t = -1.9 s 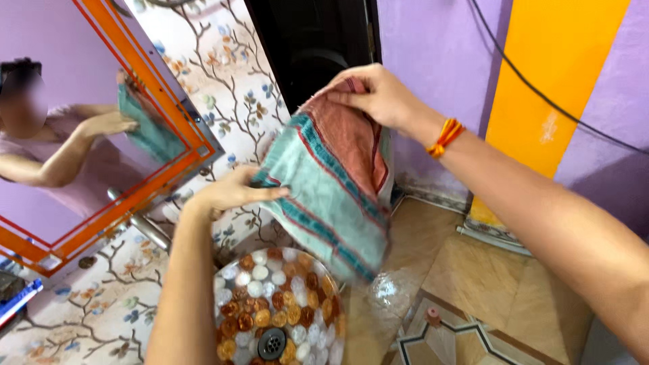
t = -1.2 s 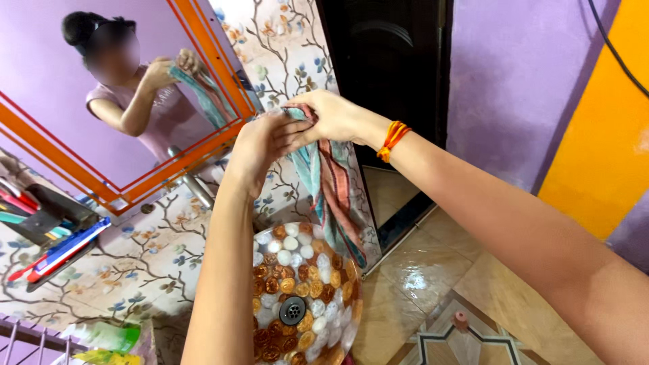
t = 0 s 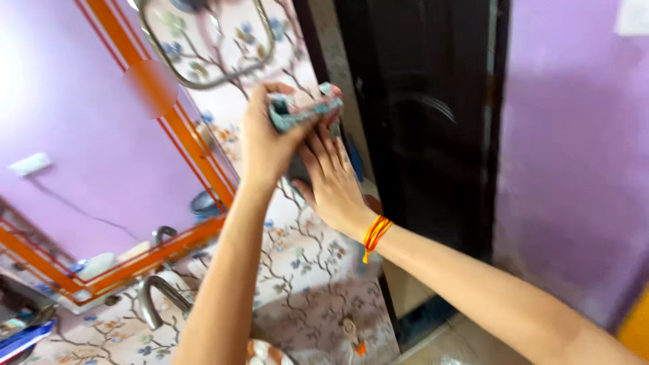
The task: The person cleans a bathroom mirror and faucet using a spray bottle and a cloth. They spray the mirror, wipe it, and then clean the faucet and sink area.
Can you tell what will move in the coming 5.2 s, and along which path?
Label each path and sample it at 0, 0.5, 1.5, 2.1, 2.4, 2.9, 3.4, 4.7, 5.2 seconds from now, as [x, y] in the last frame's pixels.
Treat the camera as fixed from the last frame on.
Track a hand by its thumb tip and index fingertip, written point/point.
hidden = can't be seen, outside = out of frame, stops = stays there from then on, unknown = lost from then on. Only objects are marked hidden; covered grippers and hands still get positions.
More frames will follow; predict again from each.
teal and pink striped towel: [309, 137] [321, 149] [245, 97] [285, 150] [295, 141] [296, 133] [293, 123] [296, 123] [277, 122]
left hand: [310, 118]/[287, 96] [286, 121]/[257, 76] [236, 100]/[215, 73] [232, 102]/[221, 86] [235, 94]/[223, 83] [234, 85]/[215, 68] [244, 82]/[218, 67] [235, 94]/[200, 58] [221, 336]/[191, 312]
right hand: [295, 182]/[302, 142] [292, 134]/[284, 105] [181, 34]/[181, 3] [207, 79]/[218, 81] [204, 46]/[221, 55] [217, 64]/[233, 71] [217, 66]/[227, 68] [231, 78]/[206, 44] [213, 330]/[179, 311]

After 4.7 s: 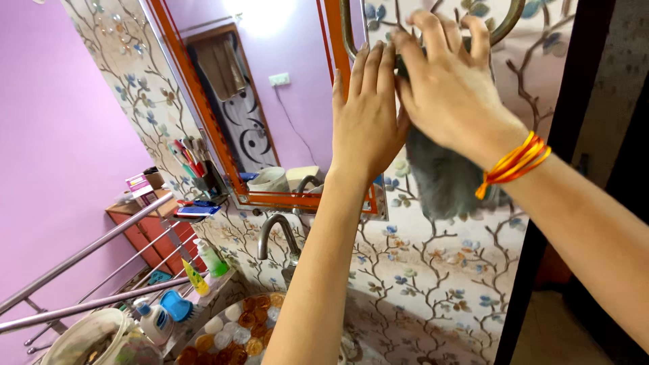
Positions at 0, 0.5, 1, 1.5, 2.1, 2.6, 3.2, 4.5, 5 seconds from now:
teal and pink striped towel: [446, 162] [423, 149] [423, 149] hidden hidden hidden hidden hidden hidden
wet brown rag: hidden [91, 317] [91, 317] [91, 317] [91, 317] [109, 302] [146, 315] [101, 292] [104, 300]
left hand: [398, 97]/[385, 46] [255, 282]/[251, 246] [202, 321]/[199, 294] [132, 329]/[133, 305] [98, 334]/[93, 306] [111, 329]/[113, 320] [135, 344]/[145, 312] [100, 283]/[104, 272] [109, 277]/[112, 276]
right hand: [402, 80]/[399, 33] [251, 273]/[242, 240] [211, 313]/[210, 284] [144, 324]/[144, 297] [87, 320]/[91, 301] [116, 319]/[121, 313] [147, 328]/[150, 310] [113, 266]/[125, 267] [103, 271]/[95, 288]

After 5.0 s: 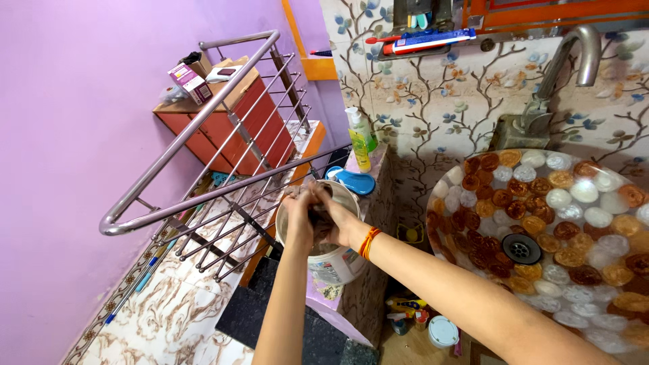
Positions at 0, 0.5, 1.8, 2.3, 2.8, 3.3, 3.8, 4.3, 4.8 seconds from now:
wet brown rag: [318, 218] [318, 218] [307, 201] [313, 217] [308, 211] [308, 207] [307, 203] [304, 197] [298, 200]
left hand: [310, 193]/[303, 192] [315, 247]/[307, 191] [306, 217]/[298, 181] [301, 183]/[301, 190] [299, 176]/[303, 189] [297, 172]/[302, 183] [299, 175]/[305, 192] [301, 175]/[299, 184] [299, 182]/[290, 182]
right hand: [317, 185]/[300, 208] [312, 221]/[312, 223] [312, 218]/[311, 198] [301, 222]/[307, 228] [301, 228]/[309, 219] [303, 217]/[310, 212] [303, 222]/[315, 202] [306, 218]/[314, 187] [314, 222]/[313, 176]

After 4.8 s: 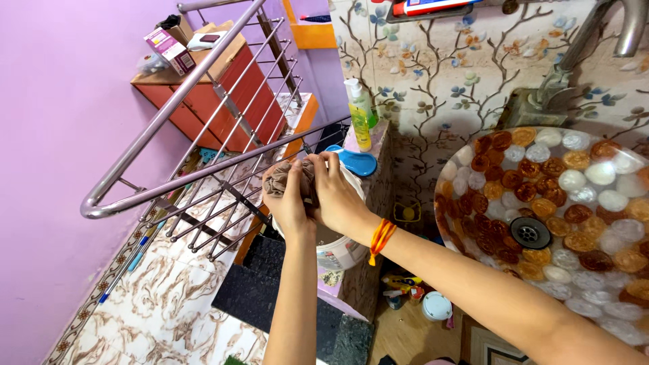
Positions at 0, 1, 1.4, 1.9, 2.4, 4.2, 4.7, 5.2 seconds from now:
wet brown rag: [294, 182] [288, 194] [292, 199] [294, 208] [294, 212] [284, 214] [286, 215] [285, 219]
left hand: [295, 163]/[285, 163] [284, 175]/[277, 171] [278, 179]/[275, 179] [277, 189]/[274, 187] [278, 191]/[275, 190] [263, 195]/[261, 193] stops
right hand: [312, 206]/[311, 156] [308, 219]/[302, 164] [316, 214]/[309, 176] [328, 217]/[324, 180] [321, 229]/[315, 187] unknown

